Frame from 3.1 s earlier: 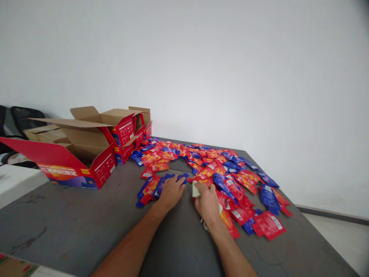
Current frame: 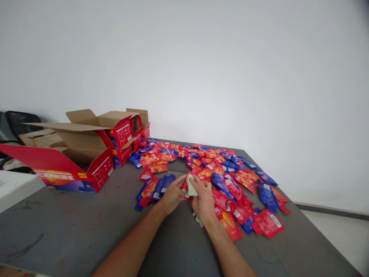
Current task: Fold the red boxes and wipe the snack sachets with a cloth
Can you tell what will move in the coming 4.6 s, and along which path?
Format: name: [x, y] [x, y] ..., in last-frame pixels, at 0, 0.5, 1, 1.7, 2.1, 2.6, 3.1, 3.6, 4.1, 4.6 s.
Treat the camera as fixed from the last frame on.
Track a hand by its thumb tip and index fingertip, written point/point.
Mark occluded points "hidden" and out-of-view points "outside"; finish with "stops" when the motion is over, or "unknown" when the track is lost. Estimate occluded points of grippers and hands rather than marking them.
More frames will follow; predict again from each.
pale wiping cloth: [191, 188] [197, 192] [187, 191] [180, 198] [188, 197] [198, 195] [197, 195] [199, 201] [196, 207] [198, 202]
red snack sachet: [187, 185] [183, 180] [180, 185] [185, 182] [189, 182] [168, 180] [163, 184] stops
red snack sachet: hidden hidden hidden hidden hidden [193, 182] [189, 181] [186, 185] [184, 183] [187, 188]
left hand: [187, 196]/[190, 175] [182, 183]/[181, 171] [180, 176]/[186, 175] [179, 175]/[187, 172] [185, 184]/[188, 176] [179, 191]/[181, 188] [187, 198]/[195, 184] [185, 189]/[186, 193] [187, 185]/[186, 190] [190, 197]/[191, 189]
right hand: [198, 195]/[189, 178] [201, 189]/[200, 174] [194, 199]/[183, 181] [191, 205]/[175, 186] [195, 204]/[183, 187] [204, 199]/[196, 185] [200, 196]/[198, 182] [198, 191]/[195, 185] [195, 197]/[190, 194] [198, 189]/[195, 184]

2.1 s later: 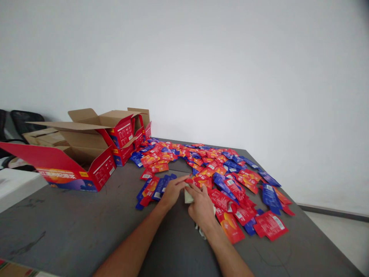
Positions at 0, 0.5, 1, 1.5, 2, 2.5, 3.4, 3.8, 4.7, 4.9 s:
pale wiping cloth: [189, 197] [199, 195] [198, 195] [200, 201] [197, 208] [199, 203] [188, 192] [189, 192] [185, 198] [190, 194]
red snack sachet: [190, 182] [167, 180] [161, 185] stops
red snack sachet: hidden [194, 182] [190, 181] [187, 185] [185, 183] [188, 187] [186, 182] [184, 188] stops
left hand: [186, 184]/[189, 176] [180, 191]/[182, 187] [188, 199]/[196, 184] [186, 189]/[187, 193] [188, 185]/[187, 190] [191, 197]/[192, 189] [181, 197]/[187, 171] [183, 192]/[190, 173] [181, 175]/[187, 174] [184, 181]/[185, 173]
right hand: [196, 204]/[184, 187] [205, 199]/[197, 185] [201, 197]/[200, 182] [199, 191]/[196, 185] [196, 197]/[191, 194] [199, 189]/[197, 185] [195, 199]/[185, 182] [197, 201]/[186, 179] [193, 204]/[178, 187] [196, 199]/[185, 182]

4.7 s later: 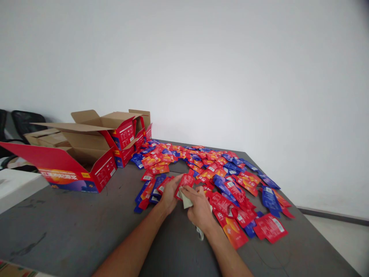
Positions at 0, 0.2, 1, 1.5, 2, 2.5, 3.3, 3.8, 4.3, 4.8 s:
pale wiping cloth: [186, 200] [191, 196] [187, 200] [193, 192] [191, 193] [186, 203] [206, 202] [206, 202] [198, 200] [185, 201]
red snack sachet: [185, 185] [184, 187] [184, 183] [185, 196] [183, 193] [187, 184] [170, 185] [173, 186] hidden hidden
red snack sachet: hidden hidden hidden hidden hidden hidden [199, 198] [194, 197] [188, 196] [188, 183]
left hand: [182, 177]/[188, 176] [185, 183]/[186, 175] [181, 176]/[188, 178] [187, 179]/[193, 180] [184, 178]/[191, 179] [186, 181]/[190, 177] [187, 191]/[191, 185] unknown
right hand: [194, 206]/[179, 188] [196, 201]/[186, 183] [191, 201]/[183, 184] [199, 198]/[190, 181] [197, 202]/[185, 184] [192, 207]/[176, 194] [209, 196]/[205, 185] [209, 197]/[205, 185] [202, 197]/[193, 184] [192, 206]/[178, 190]

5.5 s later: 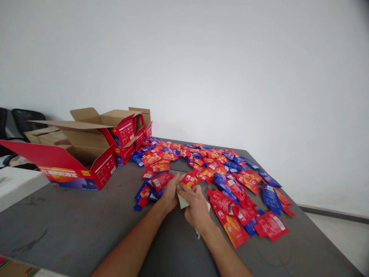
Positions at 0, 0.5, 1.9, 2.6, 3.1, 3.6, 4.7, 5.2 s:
pale wiping cloth: [183, 200] [196, 194] [186, 200] [219, 206] [208, 208] [201, 200] [198, 193] [192, 195]
red snack sachet: [188, 182] [184, 184] [185, 182] [172, 187] stops
red snack sachet: [220, 202] [220, 202] [220, 202] [213, 197] [202, 198] [194, 191] [188, 179] [191, 179]
left hand: [183, 174]/[192, 175] [184, 183]/[183, 171] [187, 180]/[188, 173] [194, 194]/[199, 187] [197, 198]/[201, 188] [188, 189]/[191, 182] [196, 193]/[196, 183] [194, 200]/[196, 179]
right hand: [192, 205]/[176, 187] [201, 194]/[196, 176] [194, 205]/[178, 188] [223, 194]/[220, 184] [213, 197]/[211, 187] [207, 193]/[201, 181] [203, 190]/[196, 178] [198, 199]/[186, 184]

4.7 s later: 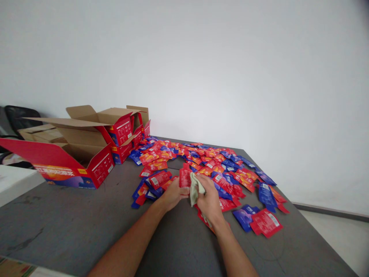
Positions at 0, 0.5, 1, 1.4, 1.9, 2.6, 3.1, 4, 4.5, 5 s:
pale wiping cloth: [195, 191] [189, 192] [190, 193] [194, 194] [185, 198] [185, 202] [204, 205] [210, 207] [199, 199] [189, 192]
red snack sachet: [185, 177] [188, 177] [186, 186] [185, 181] [181, 179] [182, 181] [179, 178] [166, 184] stops
red snack sachet: [206, 220] [206, 220] [206, 220] [206, 220] [206, 220] [206, 220] [206, 220] [198, 205] [187, 181] [192, 178]
left hand: [193, 191]/[193, 181] [191, 197]/[193, 177] [186, 201]/[194, 180] [185, 179]/[188, 173] [186, 180]/[185, 174] [183, 178]/[185, 180] [182, 187]/[184, 177] [190, 201]/[192, 195] [183, 177]/[182, 174] [185, 178]/[189, 174]
right hand: [200, 188]/[193, 176] [195, 197]/[183, 182] [197, 198]/[183, 182] [199, 193]/[190, 178] [192, 203]/[179, 184] [192, 201]/[178, 186] [208, 192]/[198, 186] [213, 195]/[204, 188] [204, 190]/[198, 178] [195, 198]/[185, 179]

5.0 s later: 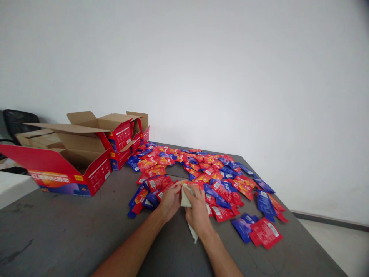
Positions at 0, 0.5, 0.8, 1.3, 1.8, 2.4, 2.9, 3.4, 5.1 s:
pale wiping cloth: [186, 200] [187, 200] [191, 204] [192, 210] [190, 217] [185, 214] [192, 202] [188, 211] [209, 210]
red snack sachet: [189, 186] [186, 186] [181, 190] [181, 187] [183, 188] [181, 184] [183, 201] [181, 189] [171, 192]
left hand: [183, 185]/[187, 181] [181, 185]/[184, 181] [182, 197]/[183, 183] [181, 191]/[178, 183] [182, 185]/[176, 181] [177, 180]/[186, 183] [181, 181]/[191, 187] [182, 182]/[185, 179] [203, 187]/[207, 179]
right hand: [193, 206]/[182, 186] [194, 207]/[185, 186] [197, 201]/[192, 183] [194, 201]/[193, 184] [188, 204]/[188, 186] [186, 203]/[181, 189] [195, 204]/[186, 186] [194, 212]/[179, 198] [215, 198]/[210, 187]

